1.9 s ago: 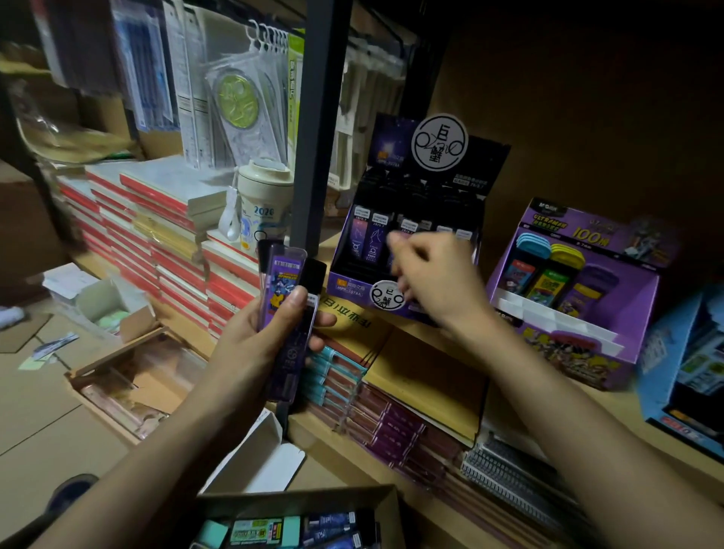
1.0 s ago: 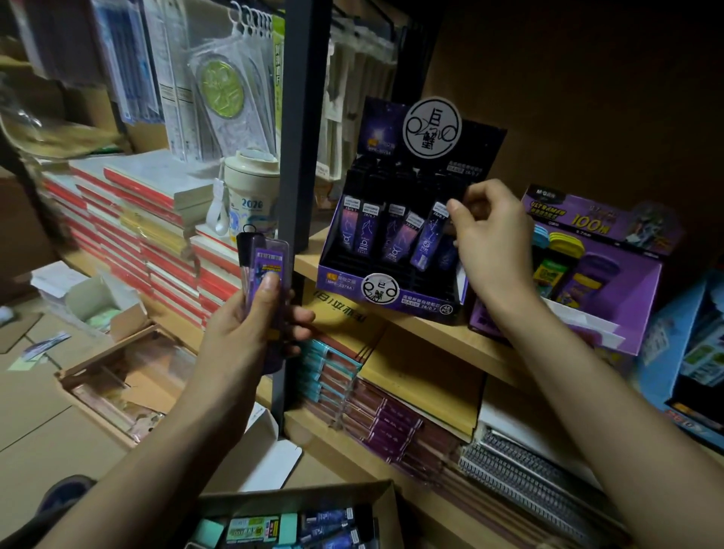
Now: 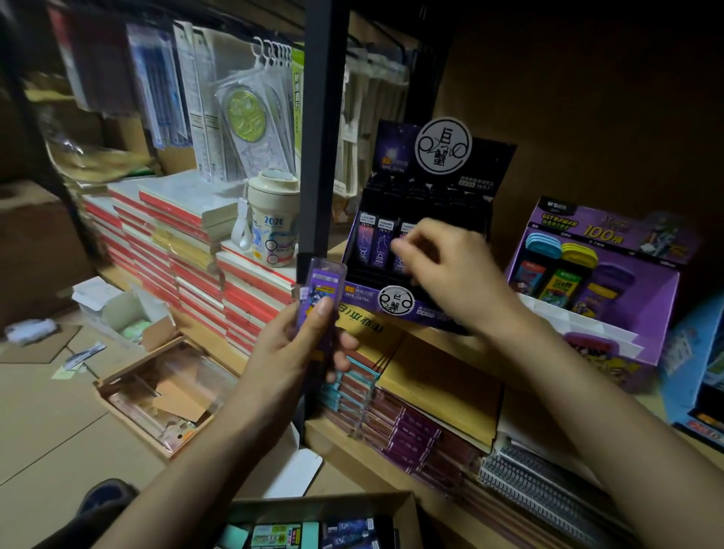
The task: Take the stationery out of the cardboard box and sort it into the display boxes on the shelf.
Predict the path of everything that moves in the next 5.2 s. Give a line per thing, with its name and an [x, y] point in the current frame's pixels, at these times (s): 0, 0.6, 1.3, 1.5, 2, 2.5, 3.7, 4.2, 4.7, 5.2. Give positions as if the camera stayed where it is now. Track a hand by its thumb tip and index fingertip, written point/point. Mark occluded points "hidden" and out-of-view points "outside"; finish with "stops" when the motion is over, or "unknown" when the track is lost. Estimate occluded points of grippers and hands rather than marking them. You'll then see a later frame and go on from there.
purple cartoon lead case: [320, 306] [369, 300] [503, 355] [627, 275] [626, 272] [598, 292] stops
blue galaxy lead case with black cap: [283, 283] [299, 291] [447, 314] [452, 303] [453, 325] [447, 330] [455, 247] [449, 252] stops
left hand: [327, 302]/[342, 310] [346, 307]/[342, 296] [492, 323]/[489, 322] [477, 301]/[472, 312] [470, 314]/[478, 331] [462, 316]/[468, 333] [393, 301]/[384, 269] [394, 294]/[388, 270] [326, 475]/[311, 483] outside
right hand: [393, 240]/[399, 253] [404, 308]/[403, 300] [511, 328]/[526, 324] [649, 263]/[673, 255] [656, 262]/[669, 260] [608, 286]/[613, 313] [470, 211]/[470, 203] [464, 216]/[464, 217] [381, 450]/[380, 438] outside

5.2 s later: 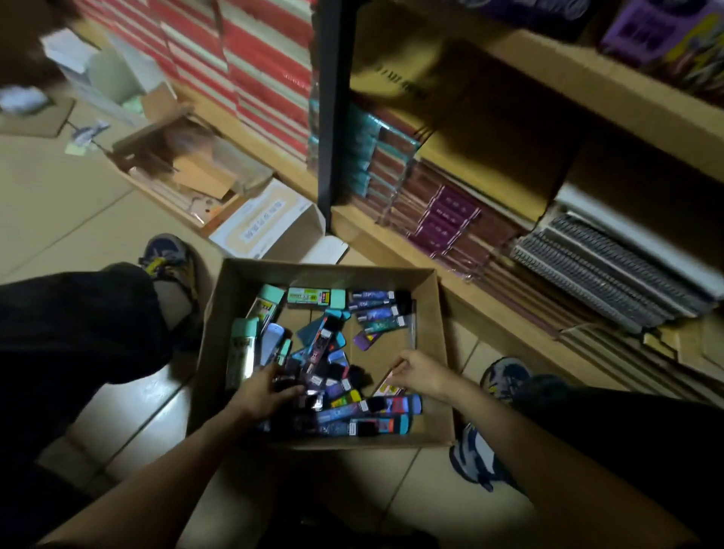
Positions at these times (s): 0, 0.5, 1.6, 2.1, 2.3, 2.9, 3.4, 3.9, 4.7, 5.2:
blue-pink galaxy lead case with black cap: hidden hidden hidden [388, 327] [370, 326] [386, 314] [391, 273] [468, 202] outside outside
teal galaxy lead case with black cap: hidden hidden hidden [367, 319] [351, 316] [367, 298] [360, 278] [382, 203] [420, 2] outside
teal cartoon lead case: hidden hidden hidden [367, 367] [347, 366] [343, 336] [347, 279] [365, 215] [396, 30] [323, 11]
left hand: [303, 396]/[298, 383] [324, 419]/[320, 374] [302, 386]/[305, 379] [331, 324]/[328, 329] [333, 320]/[334, 327] [347, 309]/[344, 310] [363, 247]/[357, 252] [388, 166]/[381, 176] outside outside
right hand: [389, 384]/[390, 375] [371, 427]/[363, 395] [358, 424]/[359, 412] [369, 339]/[366, 335] [352, 334]/[346, 331] [367, 311]/[365, 306] [364, 285]/[368, 272] [465, 209]/[446, 174] outside outside

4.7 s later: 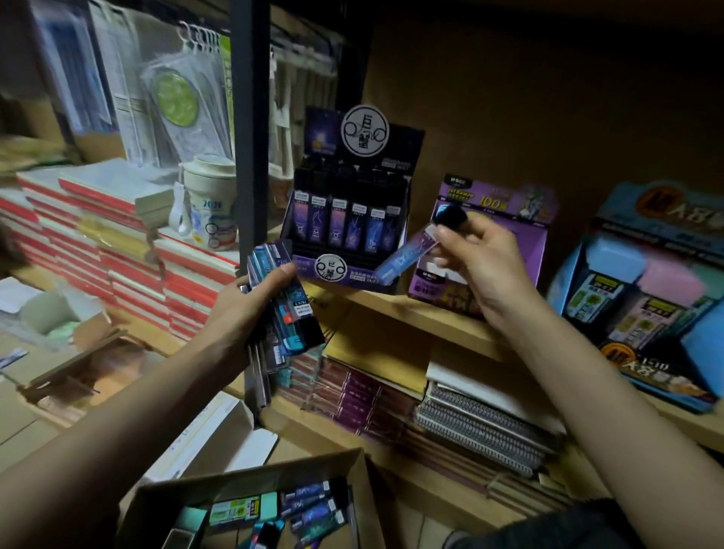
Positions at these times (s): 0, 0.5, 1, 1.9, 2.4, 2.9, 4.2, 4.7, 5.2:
blue-pink galaxy lead case with black cap: [417, 247] [396, 221] [391, 228] stops
teal galaxy lead case with black cap: [293, 300] [254, 290] [250, 287] [262, 242] [325, 200] [310, 211] [298, 212] stops
teal cartoon lead case: [282, 311] [237, 295] [233, 288] [222, 271] [216, 268] [222, 278] [288, 287] [412, 248] [468, 225]
blue cartoon lead case: hidden hidden hidden hidden hidden hidden hidden [334, 280] [362, 287]
blue cartoon lead case: hidden hidden hidden hidden hidden hidden hidden [303, 264] [334, 266]
dark purple lead case with black cap: hidden hidden hidden hidden hidden hidden hidden [318, 345] [348, 356]
left hand: [292, 271]/[295, 279] [241, 253]/[243, 257] [241, 255]/[246, 265] [235, 243]/[237, 255] [222, 246]/[224, 252] [223, 250]/[226, 256] [302, 272]/[313, 286] [342, 272]/[341, 273] [372, 279]/[363, 275]
right hand: [435, 230]/[436, 224] [407, 200]/[400, 196] [400, 204]/[401, 184] [270, 260]/[265, 259] [330, 190]/[332, 188] [309, 203]/[315, 201] [304, 299]/[304, 312] [435, 256]/[439, 251] [476, 213]/[475, 199]

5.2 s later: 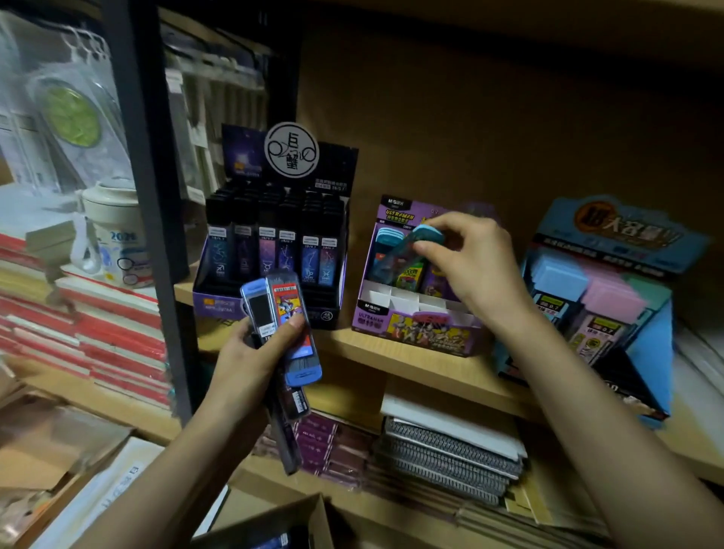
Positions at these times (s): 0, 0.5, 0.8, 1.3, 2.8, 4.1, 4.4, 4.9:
teal cartoon lead case: [405, 254] [382, 265] [380, 272] stops
blue cartoon lead case: [293, 328] [283, 326] [271, 321] [269, 314] hidden [462, 284] stops
pink galaxy lead case with black cap: hidden hidden hidden [230, 294] [286, 306] [241, 241] [239, 251] [241, 249]
blue cartoon lead case: [258, 308] [246, 303] [230, 299] [203, 292] [268, 294] [54, 258] [61, 262] [131, 295]
black and red lead case: [292, 391] [281, 392] [267, 394] [250, 391] [288, 398] [96, 369] [100, 376] [129, 415]
dark purple lead case with black cap: [279, 413] [267, 417] [254, 415] [235, 408] [271, 400] [66, 342] [71, 343] [117, 363]
left hand: [302, 321]/[296, 312] [289, 318]/[285, 308] [275, 313]/[270, 304] [245, 301]/[259, 307] [297, 322]/[300, 314] [89, 265]/[97, 264] [95, 272]/[107, 271] [155, 314]/[173, 305]
right hand: [414, 238]/[413, 222] [391, 242]/[392, 229] [307, 288]/[305, 296] [260, 349]/[262, 353] [442, 258]/[435, 255] [255, 217]/[256, 214] [248, 230]/[249, 225] [179, 268]/[181, 293]

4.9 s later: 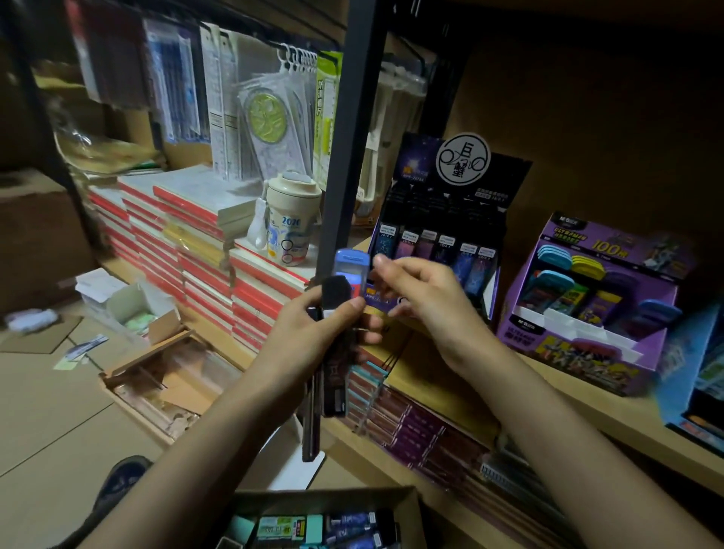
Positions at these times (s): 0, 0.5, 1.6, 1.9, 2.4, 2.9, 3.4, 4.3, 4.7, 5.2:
blue cartoon lead case: [350, 281] [431, 303] [648, 305] [638, 312] stops
black and red lead case: [335, 379] [354, 365] [429, 391] [434, 391] [419, 365] [437, 316] [438, 327] [430, 252] [420, 257] [420, 255]
dark purple lead case with black cap: [328, 334] [333, 334] [400, 362] [396, 366] [384, 353] [404, 346] [398, 341] [325, 319] [342, 314] [386, 325]
left hand: [364, 300]/[368, 292] [371, 289]/[382, 292] [454, 322]/[465, 328] [448, 321]/[455, 312] [423, 299]/[439, 297] [436, 330]/[446, 340] [430, 329]/[445, 329] [335, 289]/[350, 296] [353, 285]/[368, 292] [412, 306]/[425, 305]
right hand: [376, 261]/[366, 282] [454, 268]/[446, 276] [666, 294]/[679, 269] [678, 290]/[683, 270] [412, 386]/[396, 385] [423, 357]/[412, 351] [458, 283]/[452, 271] [442, 223]/[443, 211] [429, 228]/[436, 238] [406, 280]/[400, 268]

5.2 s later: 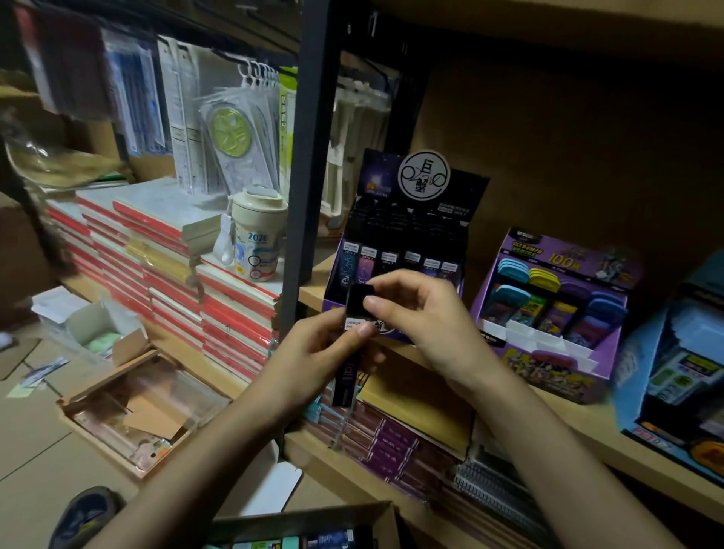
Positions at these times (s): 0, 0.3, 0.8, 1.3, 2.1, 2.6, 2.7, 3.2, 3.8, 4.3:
dark purple lead case with black cap: [352, 343] [426, 264] [409, 276] [402, 277] [404, 260] hidden hidden hidden hidden hidden
left hand: [368, 328]/[383, 325] [355, 308]/[331, 259] [351, 308]/[333, 267] [345, 315]/[331, 277] outside outside outside outside outside outside
right hand: [363, 302]/[357, 289] [459, 228]/[460, 217] [431, 243]/[429, 226] [416, 239]/[419, 242] outside outside/[336, 542] outside/[337, 531] outside outside outside

